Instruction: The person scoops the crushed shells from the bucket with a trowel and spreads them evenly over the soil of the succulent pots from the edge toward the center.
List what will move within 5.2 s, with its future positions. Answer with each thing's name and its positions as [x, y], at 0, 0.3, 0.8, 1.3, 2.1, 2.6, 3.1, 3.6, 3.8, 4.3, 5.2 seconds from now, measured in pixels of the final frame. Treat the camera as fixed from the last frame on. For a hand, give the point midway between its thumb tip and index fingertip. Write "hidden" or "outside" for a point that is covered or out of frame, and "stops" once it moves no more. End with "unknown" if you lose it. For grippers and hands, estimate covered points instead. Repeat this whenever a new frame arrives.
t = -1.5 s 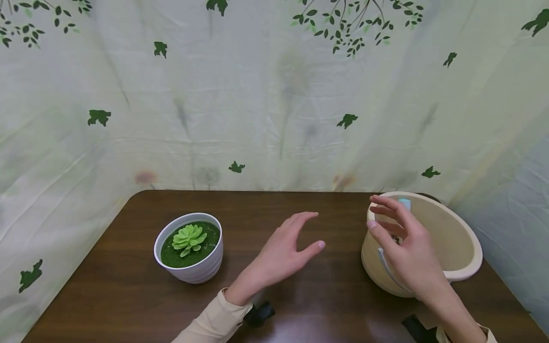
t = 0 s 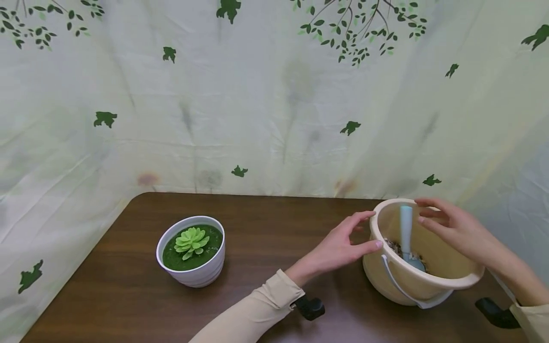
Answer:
light blue trowel: [406, 244] [406, 244] [408, 244] [415, 240] [422, 221] [423, 224] [426, 243] [424, 244] [422, 248] [414, 246] [411, 242]
right hand: [407, 211] [405, 211] [401, 214] [411, 208] [429, 201] [426, 203] [423, 216] [423, 220] [420, 221] [406, 219] [415, 215]

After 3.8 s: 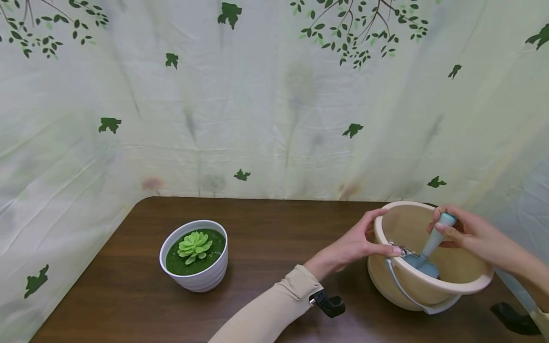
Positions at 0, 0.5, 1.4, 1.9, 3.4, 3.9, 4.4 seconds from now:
light blue trowel: [427, 251] [418, 248] [416, 245] [433, 236] hidden [452, 232] [450, 229]
left hand: [383, 229] [383, 229] [384, 229] [383, 229] [380, 229] [372, 234] [349, 245]
right hand: [425, 223] [410, 222] [420, 217] [450, 213] unknown

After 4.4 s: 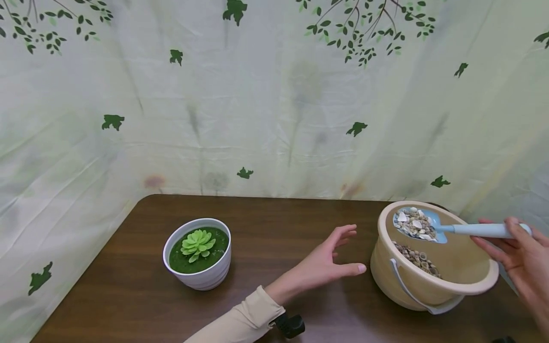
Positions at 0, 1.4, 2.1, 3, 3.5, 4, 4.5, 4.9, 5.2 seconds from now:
light blue trowel: [456, 229] [400, 216] [370, 215] [318, 227] [303, 229] [288, 227] [278, 224] [270, 223] [266, 223]
left hand: [353, 245] [281, 277] [241, 296] [168, 304] [154, 271] [171, 248] [181, 243] stops
right hand: [497, 221] [437, 209] [406, 207] [346, 210] [331, 211] [313, 211] [301, 209] [293, 208] [287, 207]

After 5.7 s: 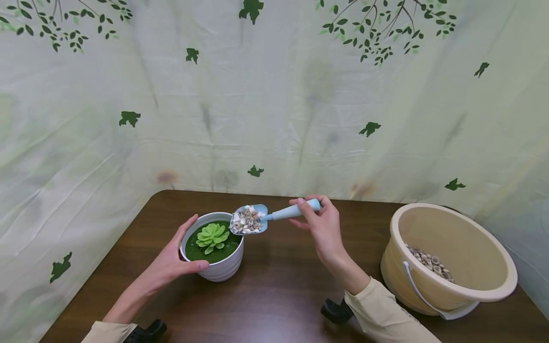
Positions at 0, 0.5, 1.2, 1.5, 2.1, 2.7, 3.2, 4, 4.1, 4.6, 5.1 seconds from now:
light blue trowel: [274, 215] [270, 211] [268, 208] stops
right hand: [293, 201] [287, 197] [283, 196] [282, 196] [282, 196] [279, 197] stops

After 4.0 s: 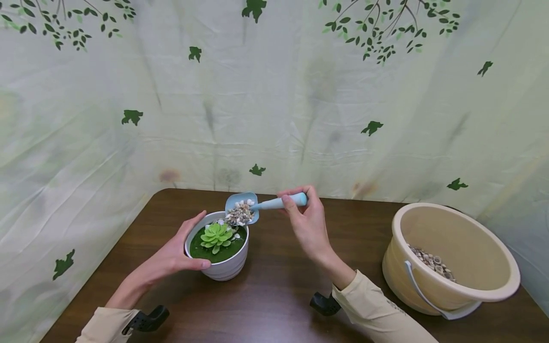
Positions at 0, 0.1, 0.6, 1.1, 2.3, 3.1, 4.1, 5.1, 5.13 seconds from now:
right hand: [278, 196] [278, 196] [280, 197] [279, 198] [279, 201] [283, 203] [281, 205] [279, 209] [279, 210]

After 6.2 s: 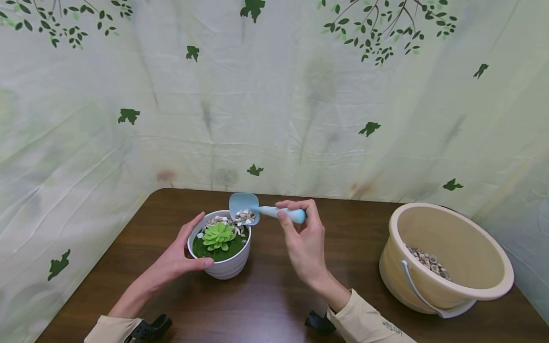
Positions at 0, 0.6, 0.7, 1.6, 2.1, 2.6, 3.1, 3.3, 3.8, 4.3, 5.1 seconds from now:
light blue trowel: [265, 211] [264, 209] [263, 209] [260, 208] [259, 208] [259, 206] [258, 206] [258, 208] [261, 205] [259, 203] [261, 200]

